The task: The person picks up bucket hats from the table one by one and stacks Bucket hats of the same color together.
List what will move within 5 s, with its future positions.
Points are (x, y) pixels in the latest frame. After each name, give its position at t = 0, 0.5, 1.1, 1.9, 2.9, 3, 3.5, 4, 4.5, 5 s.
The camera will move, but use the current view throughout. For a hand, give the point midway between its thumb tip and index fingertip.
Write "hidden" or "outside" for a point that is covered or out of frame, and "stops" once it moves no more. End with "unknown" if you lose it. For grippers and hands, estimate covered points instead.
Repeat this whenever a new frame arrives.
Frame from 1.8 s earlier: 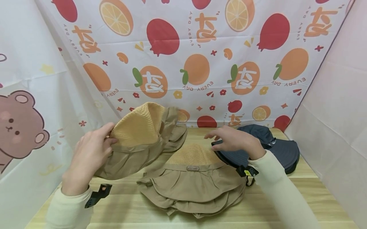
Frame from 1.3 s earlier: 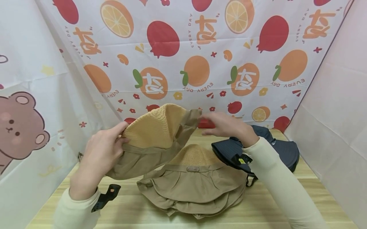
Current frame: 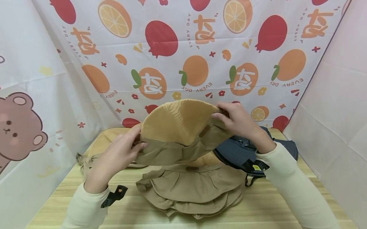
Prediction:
khaki bucket hat with straw crown and brown tag: (180, 134) (185, 140) (192, 156) (193, 168) (192, 170) stops
left hand: (137, 140) (142, 135) (150, 149) (150, 159) (149, 163) (152, 162) (174, 169) (173, 173) stops
right hand: (203, 117) (210, 126) (218, 145) (216, 161) (215, 162) (210, 158) (196, 170) stops

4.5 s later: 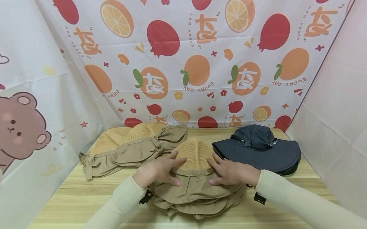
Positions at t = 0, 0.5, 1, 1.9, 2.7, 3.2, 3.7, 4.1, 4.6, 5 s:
khaki bucket hat with straw crown and bow: (147, 144) (147, 144) (147, 144) (147, 144) (147, 140) (148, 136) (149, 130) (150, 128) (150, 124) (150, 119)
left hand: (174, 172) (174, 170) (161, 156) (124, 137) (118, 144) (121, 136) (124, 133) (129, 130) (132, 126) (130, 123)
right hand: (198, 171) (199, 170) (203, 164) (214, 160) (216, 162) (217, 160) stops

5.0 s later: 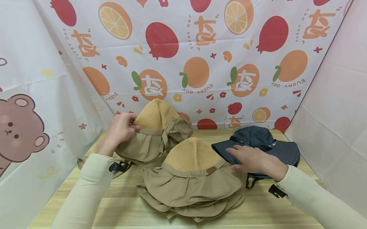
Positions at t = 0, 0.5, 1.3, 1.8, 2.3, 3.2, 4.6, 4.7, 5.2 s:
khaki bucket hat with straw crown and bow: (155, 130) (152, 126) (152, 121) (156, 120) (161, 123) (172, 129) (192, 137) (192, 139) (195, 152)
left hand: (129, 126) (124, 121) (120, 117) (118, 118) (122, 122) (128, 130) (146, 129) (147, 133) (149, 144)
right hand: (219, 161) (217, 158) (218, 157) (218, 156) (217, 146) (217, 126) (225, 131) (227, 134) (230, 144)

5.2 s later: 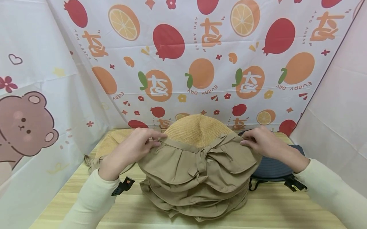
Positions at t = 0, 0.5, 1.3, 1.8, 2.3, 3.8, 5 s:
khaki bucket hat with straw crown and bow: (198, 151) (199, 156) (198, 162) (197, 165) stops
left hand: (153, 142) (153, 147) (153, 153) (153, 157) (154, 159) (179, 163) (178, 165)
right hand: (233, 145) (232, 149) (238, 153) (234, 158) (232, 160) (198, 164) (198, 164)

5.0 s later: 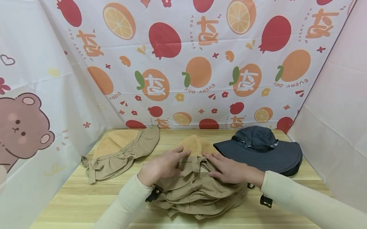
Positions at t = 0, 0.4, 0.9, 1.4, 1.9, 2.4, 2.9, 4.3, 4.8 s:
khaki bucket hat with straw crown and side ribbon: (120, 153) (120, 153) (120, 153) (120, 153) (120, 153) (120, 153) (120, 153) (120, 153) (120, 143)
left hand: (177, 164) (176, 164) (173, 164) (174, 166) (174, 166) (174, 164) (163, 156) unknown
right hand: (196, 163) (196, 163) (196, 164) (195, 166) (195, 166) (195, 166) (200, 164) (220, 160) (222, 161)

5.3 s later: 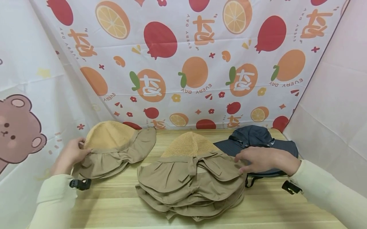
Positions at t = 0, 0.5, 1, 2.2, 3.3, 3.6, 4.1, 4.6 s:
khaki bucket hat with straw crown and side ribbon: (115, 141) (114, 136) (125, 126) (161, 134) (183, 145) (186, 148) (190, 151) (192, 157)
right hand: (226, 169) (232, 159) (223, 147) (208, 125) (211, 131) (216, 134) (219, 138) (220, 144)

